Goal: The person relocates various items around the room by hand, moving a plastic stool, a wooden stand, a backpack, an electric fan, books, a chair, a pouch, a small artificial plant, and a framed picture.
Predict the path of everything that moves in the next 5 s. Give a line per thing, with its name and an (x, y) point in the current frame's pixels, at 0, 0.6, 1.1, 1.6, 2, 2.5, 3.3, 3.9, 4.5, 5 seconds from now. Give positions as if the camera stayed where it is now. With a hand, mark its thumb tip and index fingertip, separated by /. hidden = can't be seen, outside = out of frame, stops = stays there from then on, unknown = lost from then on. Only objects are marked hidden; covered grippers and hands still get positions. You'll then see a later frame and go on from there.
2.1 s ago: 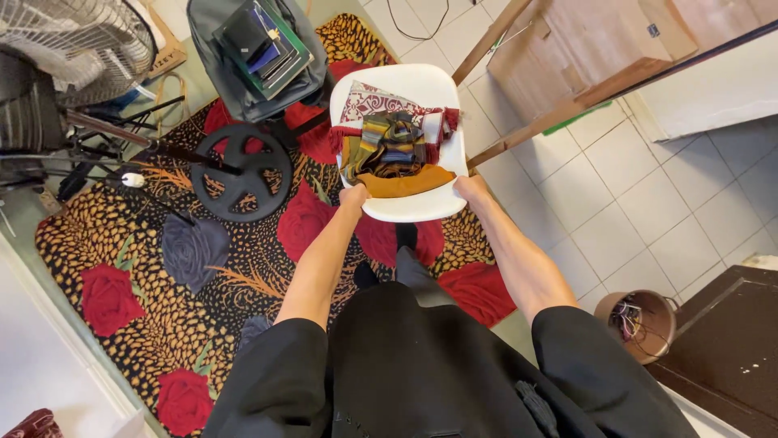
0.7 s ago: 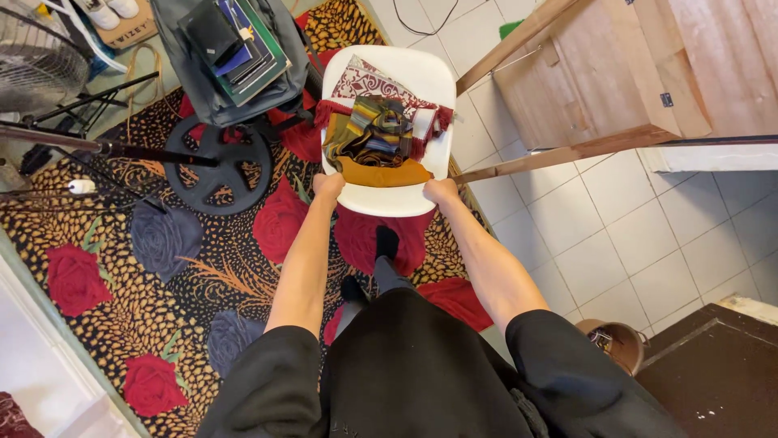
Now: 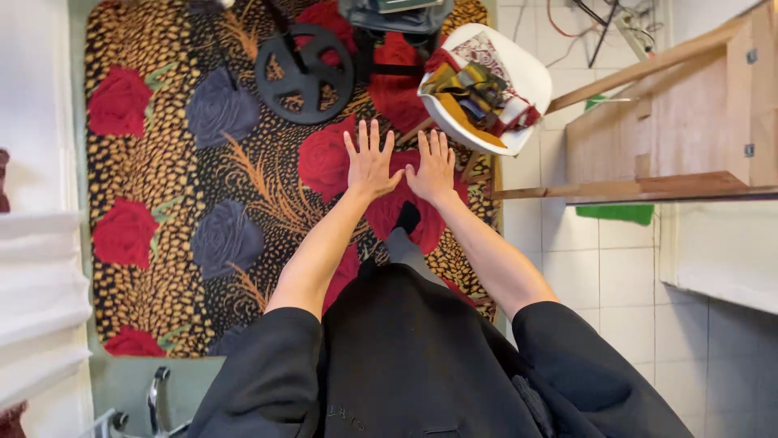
black leather pouch: hidden outside outside outside outside outside outside outside outside (225, 392)
small artificial potted plant: hidden hidden hidden hidden outside outside outside outside (194, 380) (249, 267)
left hand: (401, 171)/(387, 130) (273, 289)/(229, 289) outside outside outside outside outside outside outside (222, 435)/(168, 434)
right hand: (409, 168)/(423, 131) (290, 268)/(257, 248) (293, 391)/(250, 406) outside outside outside outside outside outside (249, 348)/(236, 350)

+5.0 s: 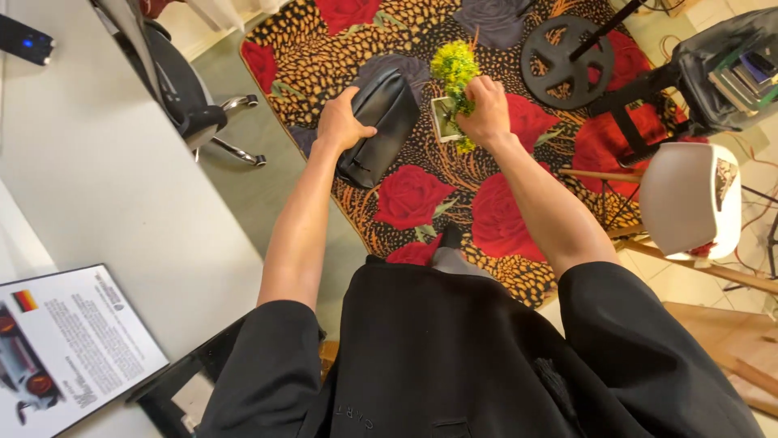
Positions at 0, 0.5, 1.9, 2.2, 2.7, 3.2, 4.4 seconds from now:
black leather pouch: (378, 127) (486, 75) (757, 74) (769, 123) (715, 176) (680, 185) (710, 181)
small artificial potted plant: (453, 95) (555, 64) outside outside (766, 218) (732, 204) (746, 203)
left hand: (375, 135)/(355, 91) (485, 82)/(477, 34) outside outside (720, 154)/(722, 144) (682, 169)/(684, 160) (710, 182)/(722, 158)
right hand: (463, 111)/(472, 98) (583, 72)/(602, 58) outside outside outside (758, 219)/(772, 215) (744, 219)/(772, 213)

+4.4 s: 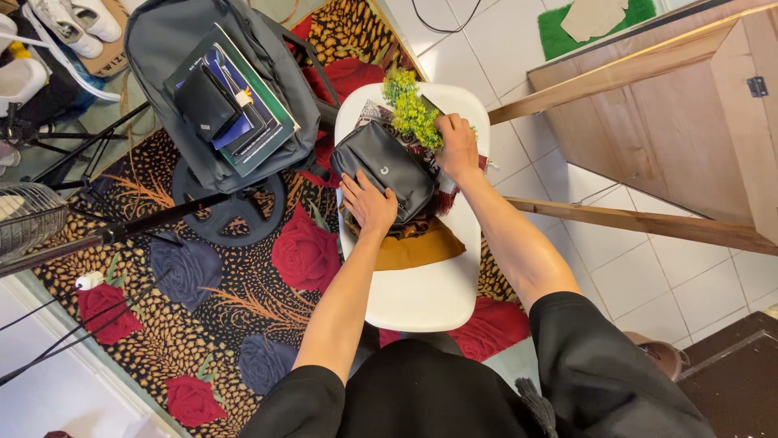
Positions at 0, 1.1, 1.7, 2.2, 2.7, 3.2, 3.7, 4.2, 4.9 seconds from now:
small artificial potted plant: (416, 112) (421, 135) stops
left hand: (388, 191)/(355, 171) (390, 201)/(368, 170) (282, 328)/(235, 307) outside outside outside outside outside outside
right hand: (442, 154)/(438, 126) (403, 203)/(416, 147) (306, 335)/(293, 296) outside outside outside outside outside outside

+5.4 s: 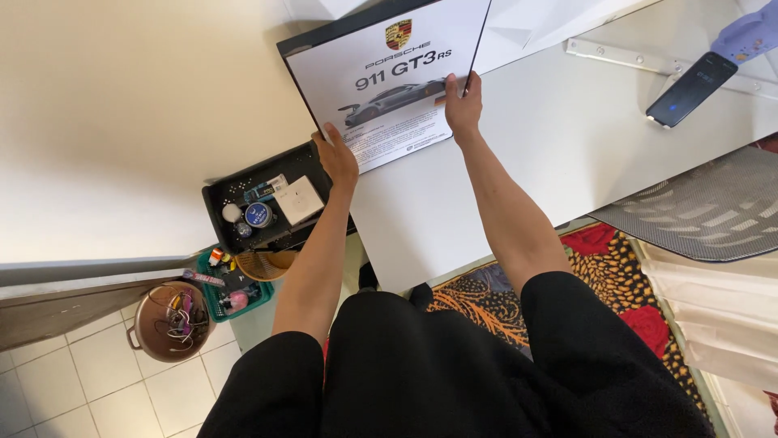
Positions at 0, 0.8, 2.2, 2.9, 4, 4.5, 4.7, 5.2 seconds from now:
framed Porsche picture: (389, 83) (512, 119) outside outside outside outside outside outside
left hand: (326, 123)/(321, 125) (454, 126)/(445, 125) outside outside outside outside outside outside
right hand: (451, 76)/(467, 71) (584, 154)/(606, 156) outside outside outside outside outside outside

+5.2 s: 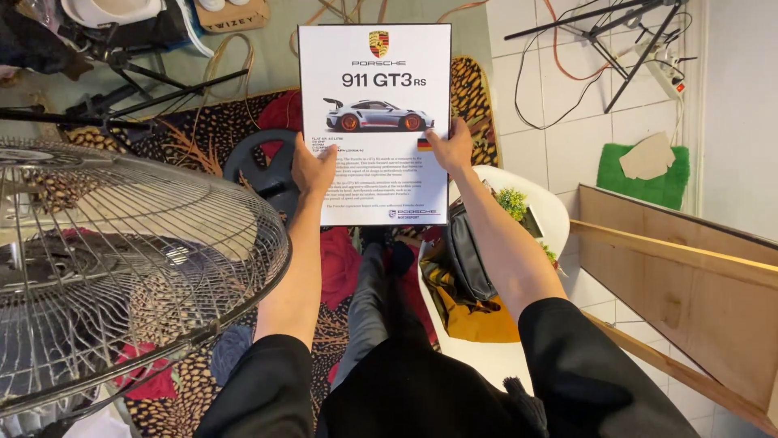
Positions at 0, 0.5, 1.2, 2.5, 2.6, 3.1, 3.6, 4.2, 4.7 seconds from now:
framed Porsche picture: (374, 124) (375, 136) (376, 138) (384, 217) (384, 217) (384, 217) (384, 217) (384, 217) hidden
left hand: (334, 149)/(301, 134) (343, 164)/(299, 149) (356, 167)/(307, 145) (447, 355)/(390, 319) (427, 374)/(366, 342) outside outside outside outside
right hand: (429, 133)/(447, 126) (431, 150)/(451, 136) (427, 161)/(468, 139) (480, 331)/(539, 316) (464, 347)/(523, 330) (342, 428)/(373, 395) outside outside outside

